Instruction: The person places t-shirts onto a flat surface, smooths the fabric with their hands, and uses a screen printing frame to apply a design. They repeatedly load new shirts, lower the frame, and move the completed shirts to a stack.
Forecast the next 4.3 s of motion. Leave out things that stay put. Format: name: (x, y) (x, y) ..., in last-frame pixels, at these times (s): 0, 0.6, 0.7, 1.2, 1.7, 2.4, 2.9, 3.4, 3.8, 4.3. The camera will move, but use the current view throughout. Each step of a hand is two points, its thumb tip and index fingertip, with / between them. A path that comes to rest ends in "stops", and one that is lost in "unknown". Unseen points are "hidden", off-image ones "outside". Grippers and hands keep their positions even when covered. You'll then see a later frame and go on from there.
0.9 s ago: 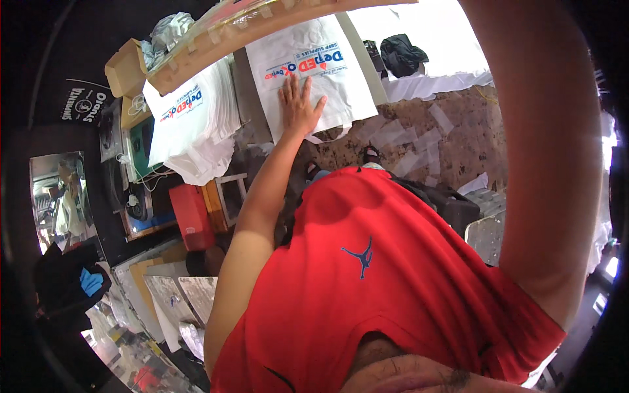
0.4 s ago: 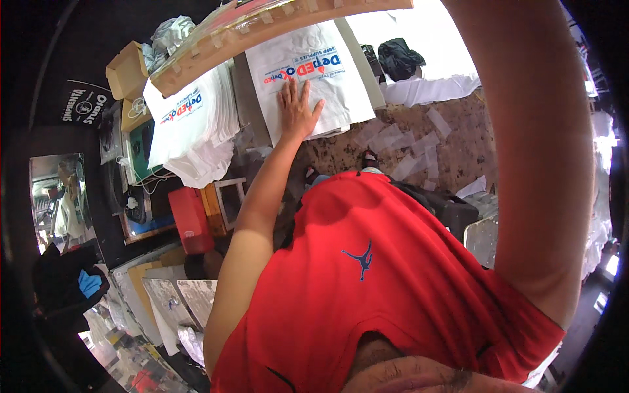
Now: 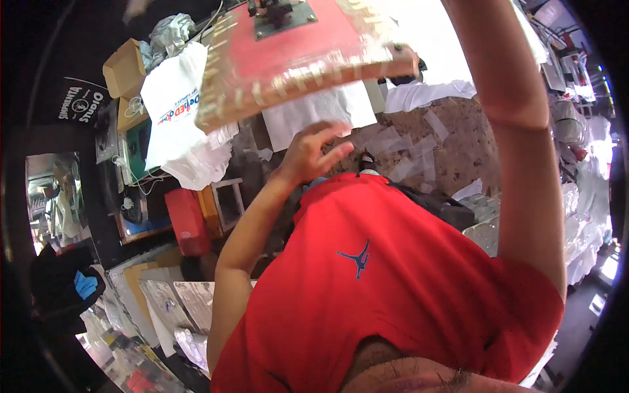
red heat press top plate with handle: (293, 47) (289, 65) (288, 66) (291, 67) (304, 63) (303, 67) (310, 67) (313, 55) stops
black cloth: (420, 67) (420, 67) (420, 67) (420, 67) (395, 58) (393, 60) (426, 97) (432, 139) (391, 111) (344, 88)
left hand: (342, 144)/(339, 125) (334, 94)/(317, 61) (332, 98)/(317, 64) (328, 94)/(309, 65) (320, 83)/(309, 76) (313, 87)/(306, 84) (357, 84)/(359, 82) (437, 162)/(456, 126) (405, 124)/(409, 97) (351, 91)/(348, 65)
right hand: outside (311, 102)/(301, 72) (312, 105)/(304, 76) (311, 96)/(305, 74) (395, 62)/(396, 54) (387, 69)/(384, 57) (448, 104)/(441, 95) (460, 148)/(451, 135) (424, 113)/(423, 104) (337, 107)/(346, 47)

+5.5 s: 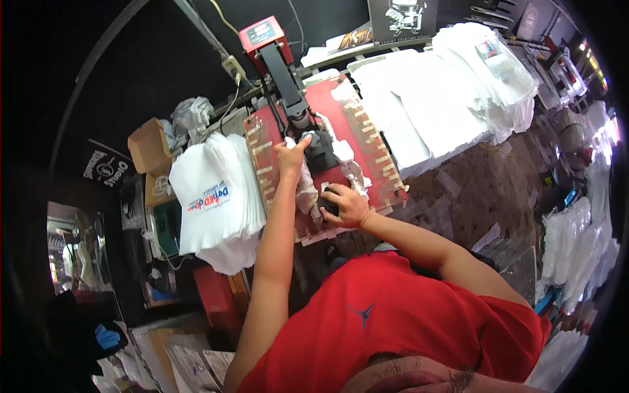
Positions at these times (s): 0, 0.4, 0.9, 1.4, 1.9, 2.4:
red heat press top plate with handle: (322, 159) (327, 169) (312, 184) (279, 230) (292, 353) (292, 353)
black cloth: (329, 204) (330, 197) (332, 204) (342, 193) (317, 293) (321, 304)
left hand: (309, 135)/(288, 140) (299, 132)/(295, 135) (309, 129)/(295, 134) (324, 169)/(317, 171) (321, 270)/(320, 276) (338, 290)/(335, 286)
right hand: (324, 206)/(324, 190) (317, 206)/(319, 190) (324, 205)/(322, 191) (327, 194)/(329, 182) (313, 296)/(302, 289) (305, 306)/(306, 310)

